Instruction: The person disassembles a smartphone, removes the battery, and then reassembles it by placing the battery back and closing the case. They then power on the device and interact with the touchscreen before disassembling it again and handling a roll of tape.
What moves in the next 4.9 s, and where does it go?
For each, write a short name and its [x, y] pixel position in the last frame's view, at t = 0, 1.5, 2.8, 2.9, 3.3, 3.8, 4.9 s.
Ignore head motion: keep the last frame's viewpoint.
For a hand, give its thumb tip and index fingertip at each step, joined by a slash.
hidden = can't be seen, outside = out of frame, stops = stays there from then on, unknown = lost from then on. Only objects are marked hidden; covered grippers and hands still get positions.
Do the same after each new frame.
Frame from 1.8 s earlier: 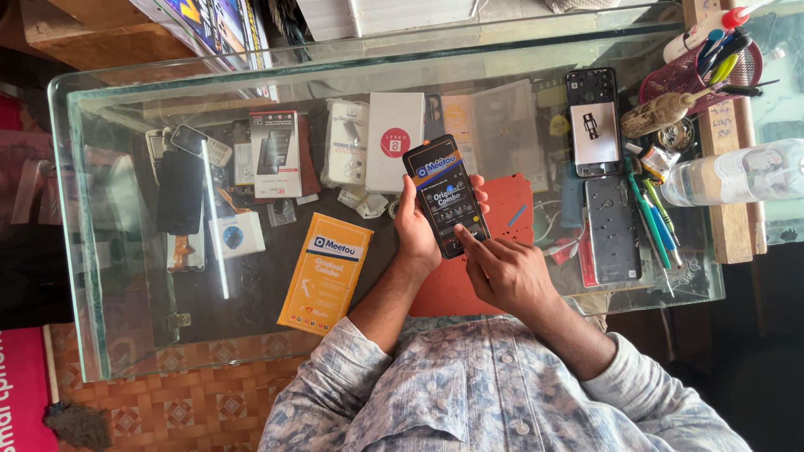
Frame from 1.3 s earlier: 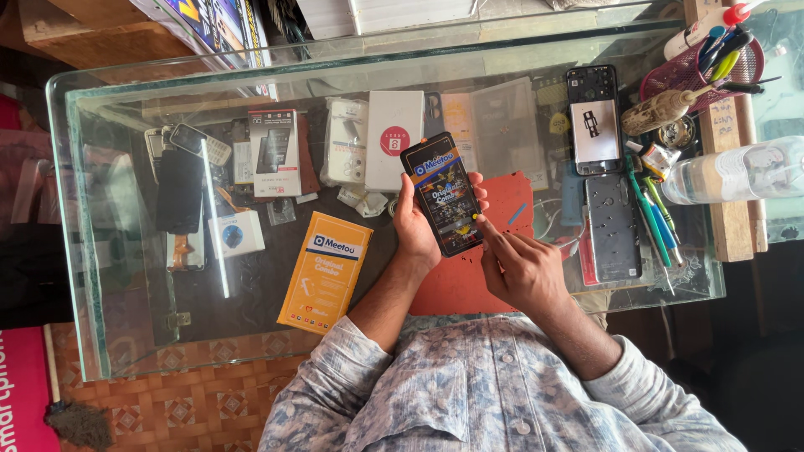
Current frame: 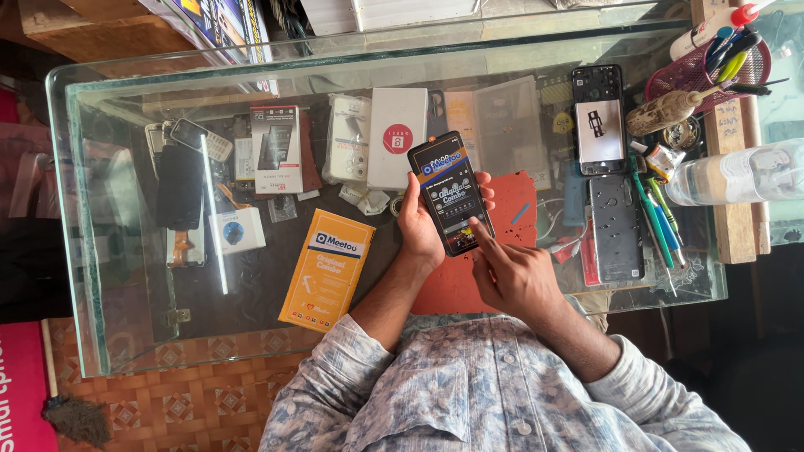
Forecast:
left hand: [405, 172]/[463, 161] [391, 176]/[445, 154] [408, 175]/[470, 166] stops
right hand: [480, 253]/[474, 215] [476, 272]/[467, 236] [479, 220]/[467, 182] [477, 222]/[464, 182] [488, 216]/[473, 178] [478, 221]/[460, 184] [472, 209]/[458, 173]

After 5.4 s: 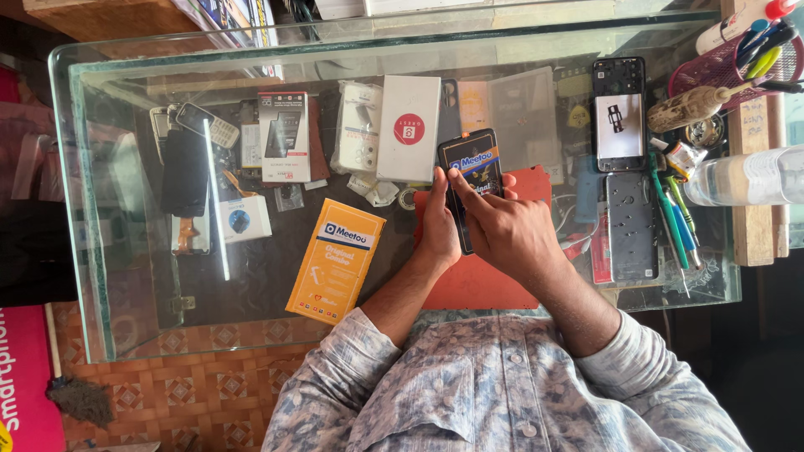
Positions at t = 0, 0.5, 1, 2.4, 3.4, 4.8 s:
smartphone with open back: [472, 190] [475, 191] [474, 191] [452, 178] [452, 179] [459, 178]
yellow-backed phone display panel: [472, 190] [475, 191] [474, 191] [452, 178] [452, 179] [459, 178]
left hand: [435, 171]/[486, 168] [436, 173]/[469, 163] [437, 173]/[471, 163] [401, 166]/[458, 146] [401, 167]/[458, 145] [411, 166]/[467, 146]
right hand: [476, 206]/[459, 167] [482, 192]/[466, 152] [489, 182]/[477, 139] [483, 270]/[472, 233] [495, 264]/[486, 227] [480, 254]/[473, 216]

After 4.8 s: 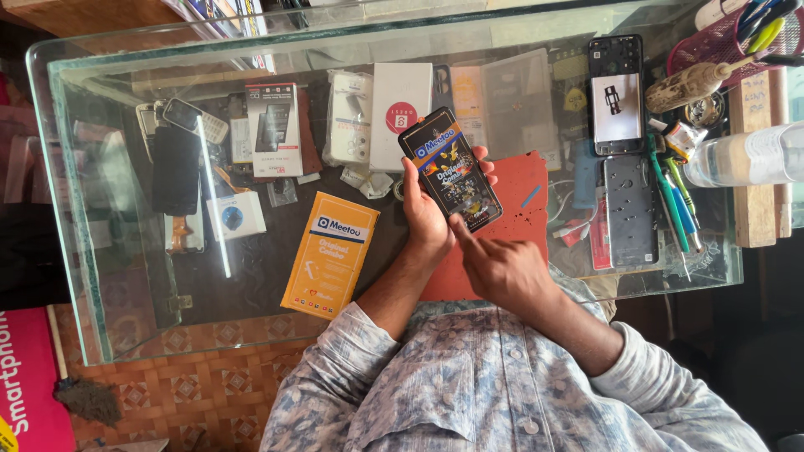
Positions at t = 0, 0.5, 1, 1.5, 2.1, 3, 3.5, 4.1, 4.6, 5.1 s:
smartphone with open back: [450, 171] [452, 174] [460, 175] [471, 182] [472, 182] [462, 179] [490, 180] [483, 184] [500, 195] [488, 195]
yellow-backed phone display panel: [450, 171] [452, 174] [460, 175] [471, 182] [472, 182] [462, 179] [490, 180] [483, 184] [500, 195] [488, 195]
left hand: [400, 160]/[456, 138] [408, 156]/[472, 143] [417, 157]/[478, 150] [430, 158]/[470, 145] [431, 162]/[468, 150] [414, 157]/[477, 141] [432, 164]/[462, 141] [424, 187]/[459, 159] [452, 211]/[479, 168] [431, 183]/[469, 167]
right hand: [473, 247]/[464, 209] [479, 211]/[473, 168] [460, 207]/[444, 176] [480, 179]/[474, 135] [474, 172]/[465, 130] [520, 199]/[525, 175] [497, 226]/[509, 208] [505, 223]/[503, 207] [527, 199]/[510, 203] [526, 198]/[506, 211]

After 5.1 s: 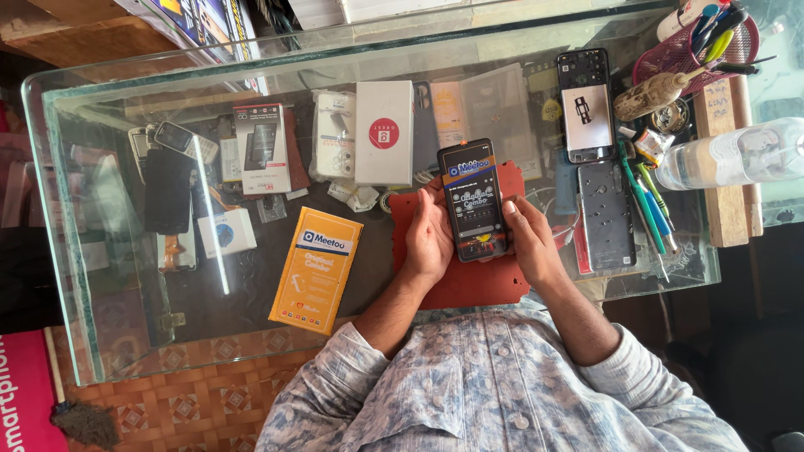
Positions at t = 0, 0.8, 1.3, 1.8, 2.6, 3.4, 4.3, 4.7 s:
smartphone with open back: [474, 200] [476, 200] [470, 199] [472, 205] [468, 201] [462, 205] [485, 229] [486, 230]
white phone battery: hidden hidden hidden hidden hidden [468, 208] [486, 241] [487, 243]
left hand: [417, 189]/[454, 173] [422, 192]/[456, 174] [417, 189]/[468, 171] [432, 189]/[459, 171] [420, 189]/[474, 164] [477, 211]/[493, 180] [499, 245]/[510, 223] [501, 246]/[505, 227]
right hand: [510, 201]/[493, 214] [509, 207]/[492, 216] [507, 222]/[487, 210] [492, 199]/[490, 162] [512, 222]/[505, 195] [466, 265]/[477, 235] [506, 208]/[519, 173] [509, 209]/[516, 181]

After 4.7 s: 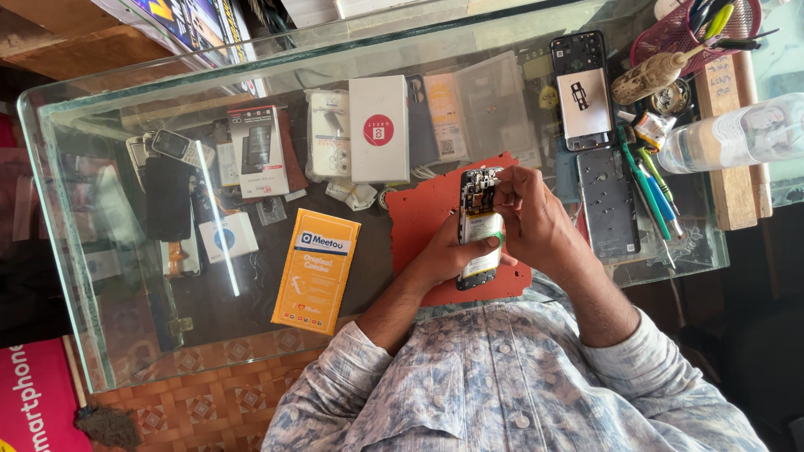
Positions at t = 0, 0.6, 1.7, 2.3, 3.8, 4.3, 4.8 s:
smartphone with open back: [480, 227] [458, 207] [441, 206] [456, 212] [445, 202] [440, 202] [457, 188]
white phone battery: [481, 241] [461, 223] [508, 189] [504, 114] [495, 116] stops
left hand: [496, 243]/[501, 223] [411, 185]/[473, 161] [390, 186]/[443, 155] [412, 187]/[470, 167] [395, 188]/[440, 155] [389, 190]/[434, 155] [419, 187]/[447, 162]
right hand: [502, 206]/[508, 178] [486, 217]/[494, 211] [552, 181]/[564, 193] [515, 138]/[527, 129] [454, 264]/[478, 215] [456, 262]/[464, 222] [481, 229]/[491, 205]

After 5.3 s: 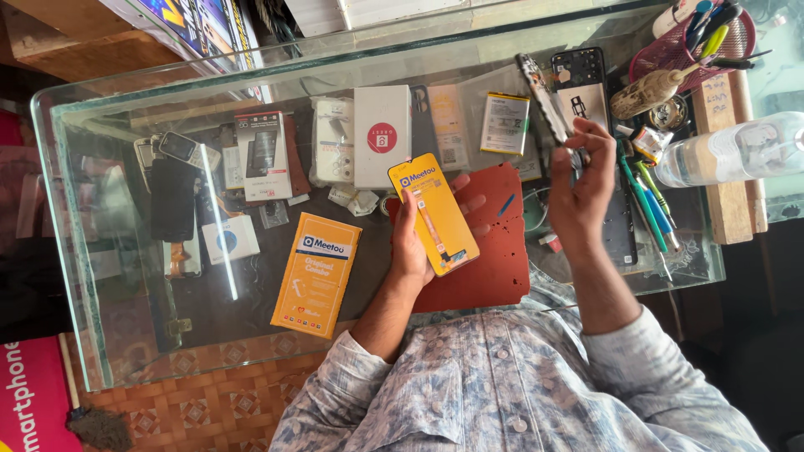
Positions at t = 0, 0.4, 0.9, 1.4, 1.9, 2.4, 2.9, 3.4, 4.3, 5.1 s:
smartphone with open back: [548, 107] [509, 109] stops
yellow-backed phone display panel: [433, 215] [429, 229] [404, 221] [386, 215] [378, 201] stops
red rubber work mat: [481, 246] [481, 246] [440, 217] [429, 217] [429, 209] [430, 202] [428, 205] [410, 210] [393, 204] [426, 192]
left hand: [401, 191]/[439, 164] [430, 210]/[433, 196] [407, 208]/[396, 199] [388, 200]/[356, 176] [405, 204]/[360, 174] [465, 281]/[449, 239] [435, 247]/[433, 241] [430, 251]/[427, 243] [421, 253]/[418, 244] [417, 245]/[416, 237]
right hand: [562, 150]/[570, 144] [502, 172]/[515, 155] [462, 254]/[466, 218] [557, 341]/[548, 339] [540, 291]/[545, 277] [544, 254]/[553, 236] [540, 330]/[554, 312] [531, 216]/[557, 182] [530, 205]/[539, 182] [518, 208]/[551, 181]

